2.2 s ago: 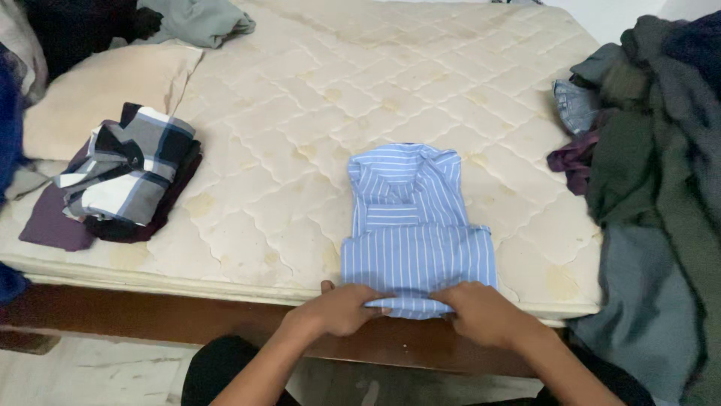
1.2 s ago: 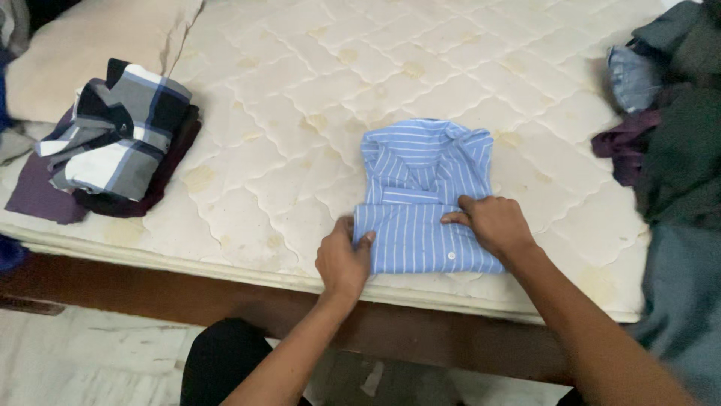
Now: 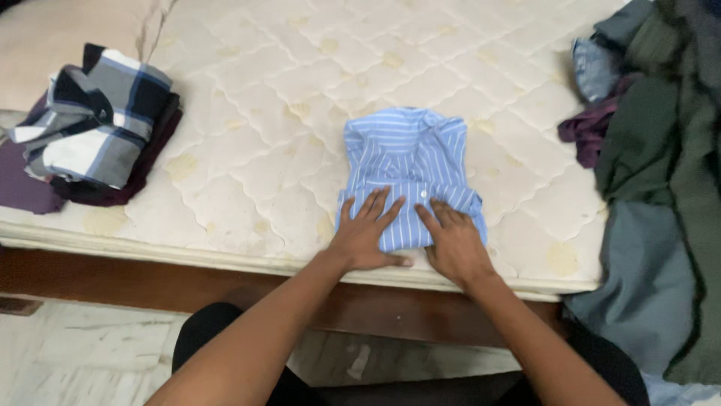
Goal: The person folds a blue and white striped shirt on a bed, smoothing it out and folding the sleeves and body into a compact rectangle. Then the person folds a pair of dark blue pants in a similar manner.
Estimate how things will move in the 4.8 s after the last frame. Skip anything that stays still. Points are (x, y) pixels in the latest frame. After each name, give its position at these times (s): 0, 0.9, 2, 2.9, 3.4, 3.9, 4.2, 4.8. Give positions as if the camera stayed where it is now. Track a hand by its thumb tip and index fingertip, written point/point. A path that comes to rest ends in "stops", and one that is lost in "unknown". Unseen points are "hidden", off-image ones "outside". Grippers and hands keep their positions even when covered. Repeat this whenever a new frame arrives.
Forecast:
blue and white striped shirt: (408, 180) (415, 216) (443, 185) (433, 210) (480, 195) (398, 191) (327, 180) (152, 184)
left hand: (407, 259)/(400, 198) (359, 259)/(363, 245) (381, 194)/(364, 188) (395, 200)/(394, 200) (447, 231)/(433, 174) (364, 217)/(360, 205) (307, 201)/(303, 183) (135, 242)/(123, 189)
right hand: (433, 244)/(420, 204) (455, 272)/(438, 236) (388, 200)/(390, 169) (410, 192)/(419, 169) (422, 201)/(427, 182) (420, 205)/(431, 187) (379, 201)/(389, 182) (259, 198)/(281, 164)

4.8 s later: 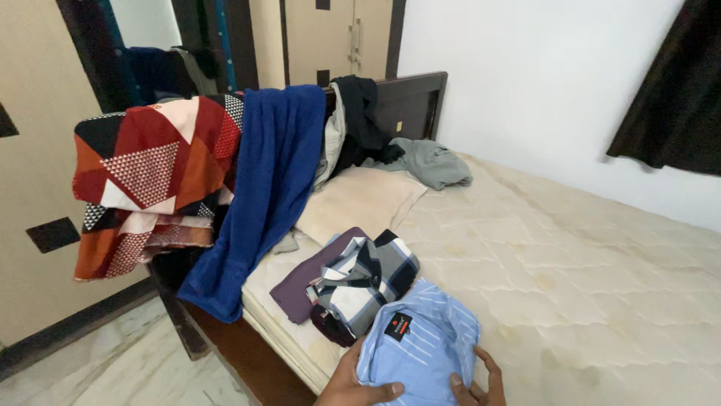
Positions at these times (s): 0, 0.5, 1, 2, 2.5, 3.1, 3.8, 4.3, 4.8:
blue and white striped shirt: (421, 347) (445, 361) (426, 343) (378, 265) (365, 263) stops
left hand: (396, 391)/(391, 334) (399, 399)/(399, 348) (393, 368)/(395, 328) (354, 292)/(353, 265) (403, 317)/(417, 291) outside outside outside outside
right hand: (453, 376)/(480, 353) (490, 330)/(489, 327) (474, 344)/(455, 339) (370, 301)/(379, 262) (475, 364)/(477, 328) outside outside outside outside

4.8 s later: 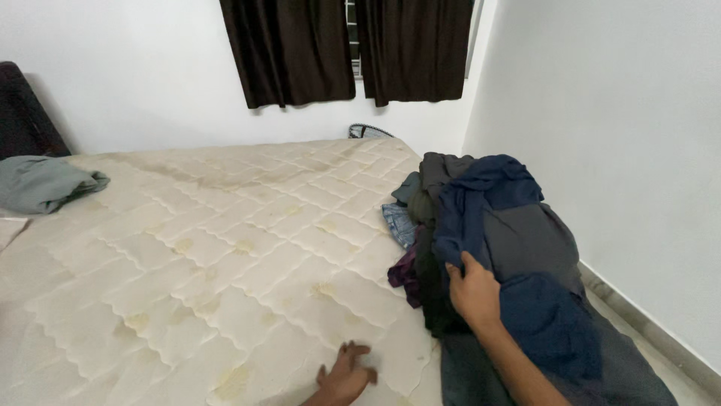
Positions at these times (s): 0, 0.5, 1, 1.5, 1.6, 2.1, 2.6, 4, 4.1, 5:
dark blue pants: (487, 226) (402, 251) (289, 352) (277, 383) (269, 390) outside outside (182, 385) (184, 383) outside
left hand: (371, 383)/(364, 352) (370, 338)/(372, 330) outside/(201, 365) outside outside outside outside outside outside outside
right hand: (449, 262)/(463, 251) (384, 255)/(401, 257) outside/(213, 392) outside/(190, 359) outside/(175, 354) outside outside/(270, 339) outside outside outside

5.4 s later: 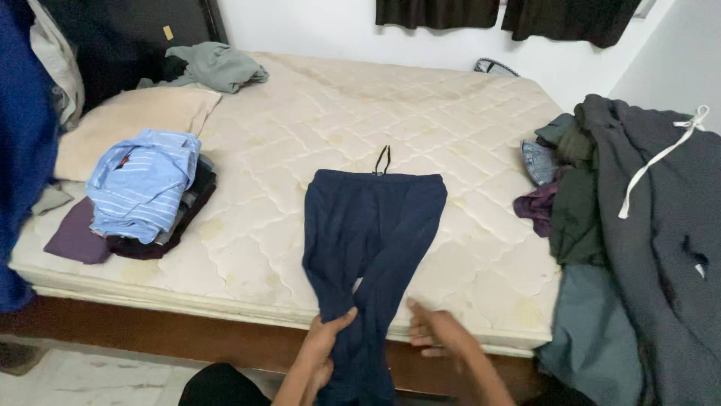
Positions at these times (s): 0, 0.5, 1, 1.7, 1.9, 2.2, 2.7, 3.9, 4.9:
dark blue pants: (370, 254) (377, 249) (365, 254) (373, 259) (373, 261) (380, 263) (375, 249) (395, 221) (393, 253)
left hand: (354, 311)/(352, 310) (303, 307)/(308, 311) (282, 324)/(285, 346) (317, 304)/(342, 318) (309, 309)/(320, 322) (301, 339)/(292, 343) (309, 213)/(284, 202) (321, 208)/(314, 216) (303, 272)/(298, 278)
right hand: (412, 301)/(411, 327) (477, 310)/(477, 314) (483, 321)/(510, 310) (350, 314)/(355, 312) (361, 318)/(365, 307) (394, 355)/(399, 331) (446, 205)/(457, 211) (469, 192)/(481, 193) (405, 279)/(409, 279)

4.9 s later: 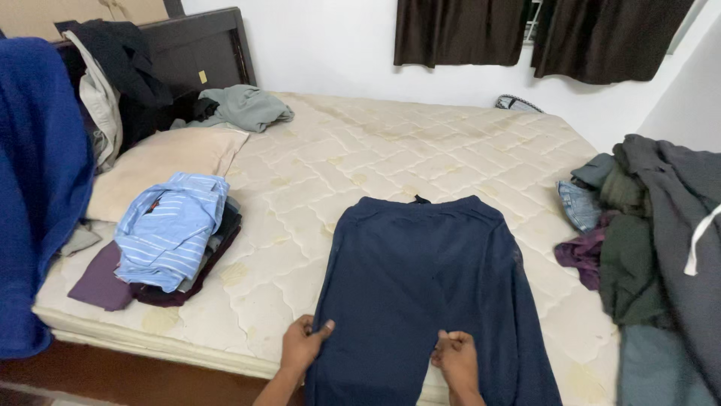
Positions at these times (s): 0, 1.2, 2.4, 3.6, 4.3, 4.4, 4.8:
left hand: (331, 323)/(325, 328) (366, 333)/(375, 328) (385, 325)/(367, 314) (395, 325)/(389, 335) (462, 353)/(455, 364) (481, 383)/(467, 387) (454, 376)/(453, 377)
right hand: (442, 334)/(445, 333) (513, 341)/(525, 334) (513, 345)/(515, 348) (521, 336)/(548, 315) outside outside outside

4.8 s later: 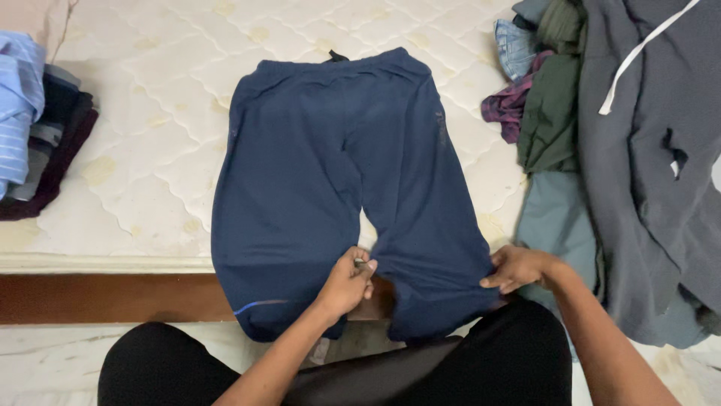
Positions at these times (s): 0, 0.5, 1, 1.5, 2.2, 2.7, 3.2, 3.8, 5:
dark blue pants: (355, 194) (356, 205) (362, 194) (366, 181) (367, 156) (322, 150) (311, 147) (301, 166) (297, 199)
left hand: (376, 260)/(375, 261) (300, 207)/(286, 185) (289, 238)/(246, 192) (334, 163)/(326, 122) (340, 184)/(333, 110) (265, 139)/(247, 115) (260, 152)/(248, 127) (262, 159)/(258, 148) (277, 222)/(254, 208)
right hand: (484, 287)/(495, 279) (457, 228)/(462, 206) (355, 239)/(364, 213) (453, 143)/(459, 140) (430, 101)/(430, 102) (352, 58)/(360, 51) (260, 141)/(267, 110) (295, 175)/(293, 149) (258, 274)/(266, 254)

